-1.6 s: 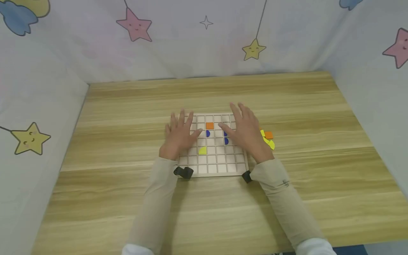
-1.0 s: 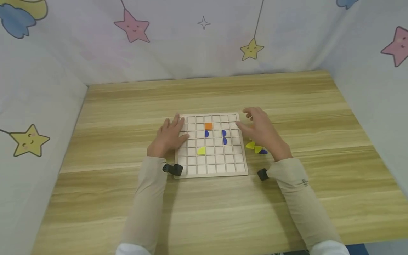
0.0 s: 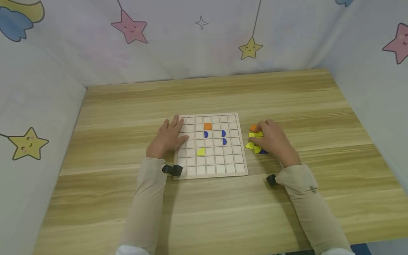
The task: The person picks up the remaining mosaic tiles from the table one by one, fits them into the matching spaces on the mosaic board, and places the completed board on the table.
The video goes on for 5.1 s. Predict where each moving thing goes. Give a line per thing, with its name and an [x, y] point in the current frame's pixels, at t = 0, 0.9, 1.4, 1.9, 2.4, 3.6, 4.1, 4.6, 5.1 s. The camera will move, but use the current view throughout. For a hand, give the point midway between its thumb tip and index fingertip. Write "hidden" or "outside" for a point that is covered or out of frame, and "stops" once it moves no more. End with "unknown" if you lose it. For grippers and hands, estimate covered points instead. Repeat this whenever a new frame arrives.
yellow quarter-circle tile: [252, 135] [251, 135] [248, 134] [246, 132] [242, 130] [219, 142] [213, 150] [210, 150] [209, 152]
right hand: [249, 136] [249, 137] [246, 137] [245, 133] [239, 132] [218, 143] [212, 150] [209, 150] [208, 150]

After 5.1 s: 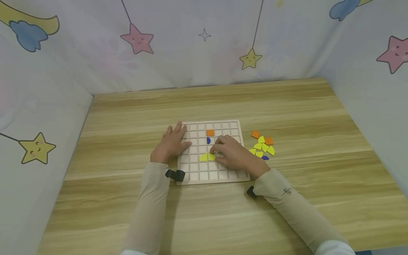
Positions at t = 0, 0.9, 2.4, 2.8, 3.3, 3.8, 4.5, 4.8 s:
yellow quarter-circle tile: [252, 151] [252, 151] [252, 152] [252, 152] [250, 152] [251, 150] [249, 146] [243, 145]
right hand: [210, 156] [211, 155] [249, 151] [248, 151] [249, 151] [247, 151] [244, 146] [238, 145]

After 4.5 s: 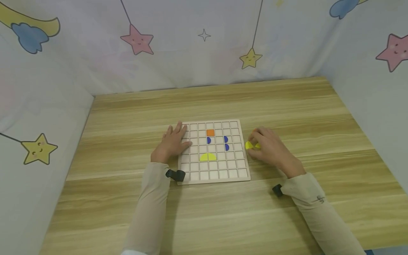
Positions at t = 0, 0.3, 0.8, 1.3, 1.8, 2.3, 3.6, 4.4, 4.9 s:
yellow quarter-circle tile: [249, 145] [243, 144] [229, 148] [216, 154] [208, 161] [204, 166] stops
right hand: [245, 146] [239, 144] [225, 147] [213, 153] [204, 161] [200, 165] [200, 166] [211, 159] [231, 153]

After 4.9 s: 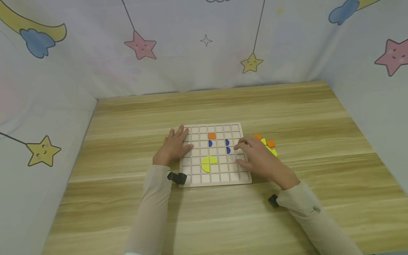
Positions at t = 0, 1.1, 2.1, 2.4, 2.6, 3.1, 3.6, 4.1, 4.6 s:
yellow quarter-circle tile: hidden [261, 157] [250, 151] [243, 150] [239, 151] [231, 153] [223, 162] [218, 166] [215, 168]
right hand: [232, 156] [259, 158] [248, 152] [241, 151] [237, 152] [230, 154] [220, 162] [215, 166] [215, 165]

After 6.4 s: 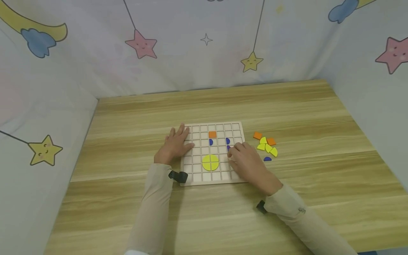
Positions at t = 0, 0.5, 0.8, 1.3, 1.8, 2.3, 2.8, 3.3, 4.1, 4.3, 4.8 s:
blue semicircle tile: [267, 159] [267, 159] [267, 159] [267, 159] [261, 160] [259, 160] [258, 159] [254, 153] [234, 148] [228, 147] [218, 148]
right hand: [226, 159] [244, 151] [255, 151] [265, 151] [260, 157] [255, 159] [252, 160] [249, 155] [229, 149] [224, 149] [214, 149]

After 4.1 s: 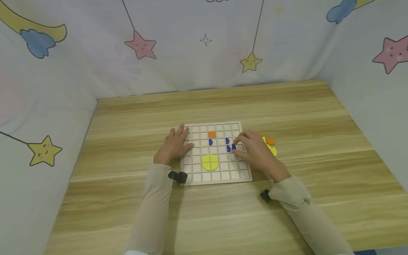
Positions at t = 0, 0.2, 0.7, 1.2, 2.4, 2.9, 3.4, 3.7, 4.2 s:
blue semicircle tile: [233, 147] [228, 147] [218, 148] [213, 148] stops
right hand: [229, 149] [223, 149] [214, 149] [209, 149] [209, 148] [209, 148] [218, 144] [228, 141] [251, 141]

